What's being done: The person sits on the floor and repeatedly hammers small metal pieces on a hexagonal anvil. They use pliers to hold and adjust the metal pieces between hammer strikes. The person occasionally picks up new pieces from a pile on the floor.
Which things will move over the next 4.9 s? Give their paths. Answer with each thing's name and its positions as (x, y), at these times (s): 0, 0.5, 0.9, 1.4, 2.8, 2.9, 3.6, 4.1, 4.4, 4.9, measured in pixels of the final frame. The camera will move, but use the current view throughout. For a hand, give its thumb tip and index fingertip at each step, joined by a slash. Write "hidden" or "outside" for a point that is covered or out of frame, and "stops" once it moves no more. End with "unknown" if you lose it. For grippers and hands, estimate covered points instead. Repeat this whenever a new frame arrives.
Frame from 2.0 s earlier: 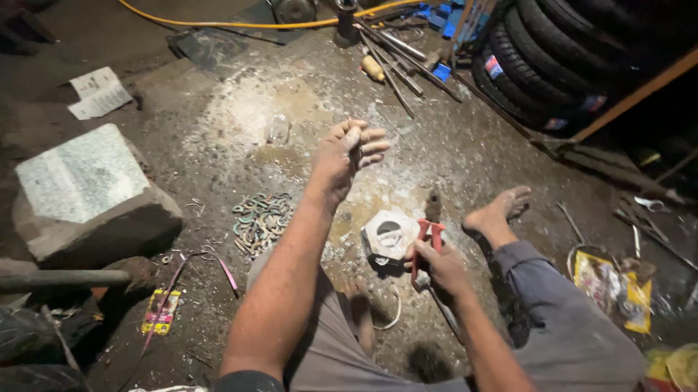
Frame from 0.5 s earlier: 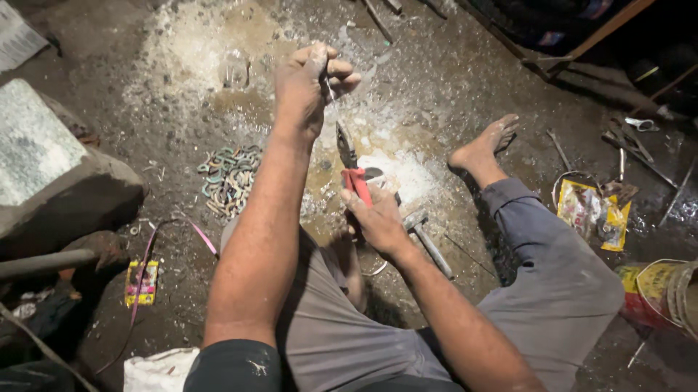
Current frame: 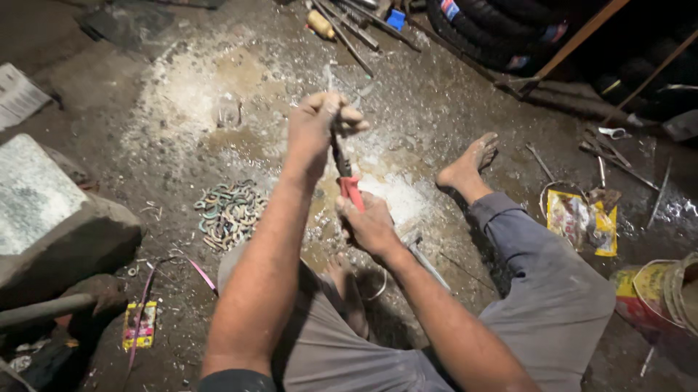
red-handled pliers: (348, 182) (347, 194) (349, 173) (345, 191) (414, 179) (420, 178) (415, 169) (414, 163) (407, 155) (466, 134)
small curved metal piece: (333, 111) (338, 115) (335, 107) (329, 106) (374, 148) (373, 145) (384, 132) (367, 122) (369, 130) (384, 123)
left hand: (328, 93)/(340, 102) (329, 91)/(341, 100) (327, 90)/(338, 97) (329, 89)/(339, 90) (377, 156)/(379, 159) (372, 153)/(377, 155) (382, 132)/(390, 132) (371, 134)/(379, 130) (373, 141)/(378, 136) (370, 140)/(371, 138)
right hand: (340, 208)/(343, 216) (339, 204)/(340, 217) (338, 203)/(341, 216) (345, 208)/(347, 217) (411, 199)/(422, 192) (414, 194)/(423, 188) (399, 181)/(395, 183) (408, 183)/(411, 173) (408, 179)/(413, 166) (442, 153)/(453, 156)

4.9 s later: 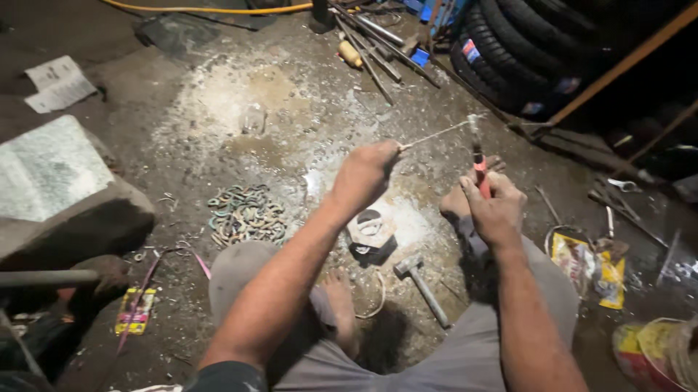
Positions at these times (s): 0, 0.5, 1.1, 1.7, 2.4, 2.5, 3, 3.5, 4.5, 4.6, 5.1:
red-handled pliers: (480, 167) (541, 166) (432, 180) (422, 188) (474, 174) (471, 169) (449, 175) (413, 279) (411, 313) stops
small curved metal piece: (400, 148) (327, 128) (356, 140) hidden hidden hidden hidden hidden hidden hidden hidden
left hand: (384, 163)/(386, 162) (336, 139)/(339, 136) (358, 147)/(365, 138) (225, 218)/(230, 220) (215, 313)/(216, 313) (224, 355)/(221, 359) outside (252, 308)/(249, 299) (289, 302)/(289, 293) (290, 303)/(290, 295) (263, 265)/(262, 259)
right hand: (455, 183)/(465, 187) (517, 171)/(516, 181) (421, 187)/(438, 194) (426, 194)/(418, 192) (456, 174)/(450, 169) (458, 172)/(453, 166) (445, 190)/(442, 190) (426, 289)/(430, 281) (415, 254)/(415, 241) (417, 259)/(418, 246) (411, 261)/(406, 245)

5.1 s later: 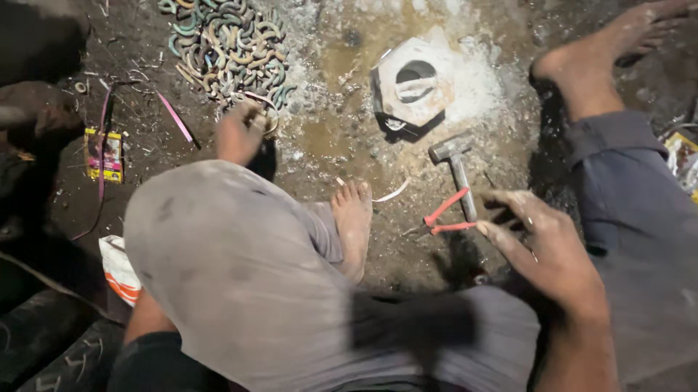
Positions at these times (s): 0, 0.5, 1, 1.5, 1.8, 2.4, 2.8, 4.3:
small steel hammer: (458, 171) (458, 171) (458, 171) (458, 171) (458, 171) (458, 171) (458, 171) (444, 182)
curved tan metal piece: hidden hidden (264, 55) outside outside outside outside (429, 121)
left hand: (262, 119)/(260, 109) (246, 70)/(243, 50) (251, 52)/(246, 56) outside outside outside outside (423, 120)/(421, 112)
right hand: (487, 228)/(488, 194) (487, 213)/(485, 177) (475, 204)/(481, 173) (487, 202)/(494, 176) (495, 214)/(508, 186) (516, 268)/(536, 233) (483, 273)/(499, 239) (429, 195)/(437, 187)

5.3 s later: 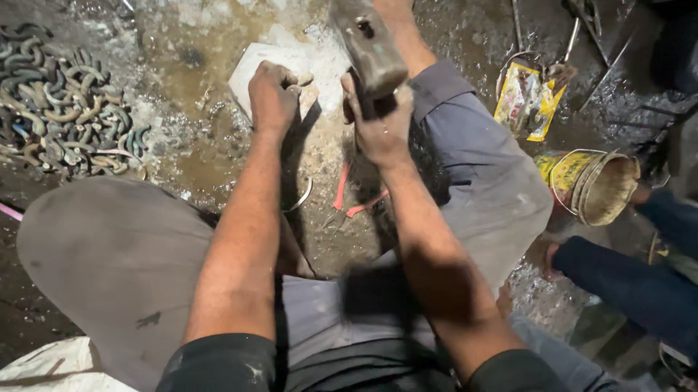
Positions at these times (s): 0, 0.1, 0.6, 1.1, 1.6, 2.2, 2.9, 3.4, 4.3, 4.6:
small steel hammer: (369, 54) (358, 75) (445, 94) (423, 38) (381, 46) (393, 88) (364, 68) (351, 110) hidden hidden
curved tan metal piece: (302, 81) (304, 80) (304, 78) (306, 74) (305, 73) (309, 72) (308, 71) (302, 68) (332, 46) (317, 54)
right hand: (344, 95)/(347, 91) (331, 100)/(335, 100) (362, 92)/(364, 97) (383, 65)/(392, 76) (356, 76)/(365, 67) (347, 102)/(355, 93) (341, 94)/(349, 90) (345, 129)/(357, 135) (343, 73)/(350, 66) (325, 76)/(326, 68)

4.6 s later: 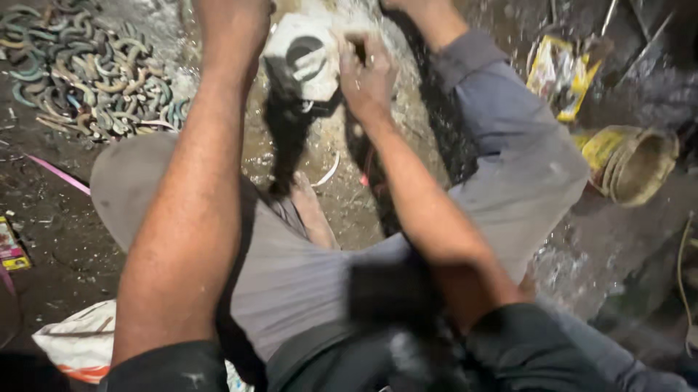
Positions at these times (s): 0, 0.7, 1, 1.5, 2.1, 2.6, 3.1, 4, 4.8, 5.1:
red-handled pliers: (368, 177) (368, 177) (368, 177) (368, 177) (368, 177) (368, 177) (360, 192) (401, 93) (394, 76) (392, 76)
curved tan metal piece: (337, 37) (332, 54) (342, 23) (353, 42) (323, 54) (325, 15) outside outside outside outside
left hand: outside (291, 28)/(285, 21) (334, 38)/(337, 25) (315, 39)/(312, 12) (285, 25)/(286, 16) outside outside outside outside outside
right hand: (345, 57)/(346, 49) (339, 64)/(342, 62) (349, 42)/(348, 38) (353, 42)/(356, 36) (331, 67)/(335, 61) (356, 178)/(355, 170) (363, 194)/(366, 186) (373, 110)/(369, 110) (356, 86)/(354, 91) (349, 87)/(350, 98)

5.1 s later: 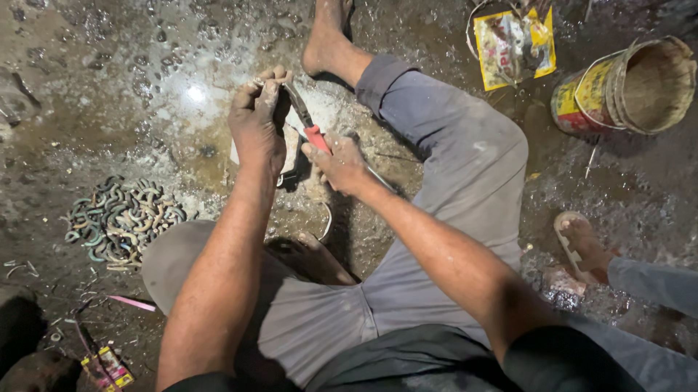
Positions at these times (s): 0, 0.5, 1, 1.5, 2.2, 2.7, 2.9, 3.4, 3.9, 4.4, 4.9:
red-handled pliers: (312, 132) (312, 134) (310, 162) (314, 191) (365, 197) (341, 171) (342, 166) (340, 162) (348, 170) (342, 192) (342, 192)
small steel hammer: (374, 174) (374, 174) (374, 174) (374, 174) (374, 174) (374, 174) (374, 174) (374, 174) (374, 174) (344, 155) (332, 142)
curved tan metal piece: (273, 82) (268, 76) (248, 89) (227, 98) (162, 87) (203, 121) (228, 130) (261, 127) (260, 124) (281, 139) (287, 137)
left hand: (270, 84)/(268, 74) (263, 78)/(264, 72) (237, 92)/(240, 87) (219, 85)/(226, 87) (152, 81)/(159, 73) (206, 133)/(206, 117) (231, 136)/(237, 127) (261, 139)/(263, 130) (261, 131)/(267, 124) (280, 147)/(271, 141) (286, 150)/(277, 143)
right hand: (306, 150)/(315, 156) (304, 154)/(316, 159) (306, 183)/(319, 181) (313, 211)/(325, 216) (357, 211)/(366, 218) (342, 196)/(349, 187) (342, 184)/(347, 172) (340, 185)/(348, 176) (348, 191)/(356, 186) (359, 177)/(366, 158) (344, 163)/(353, 160)

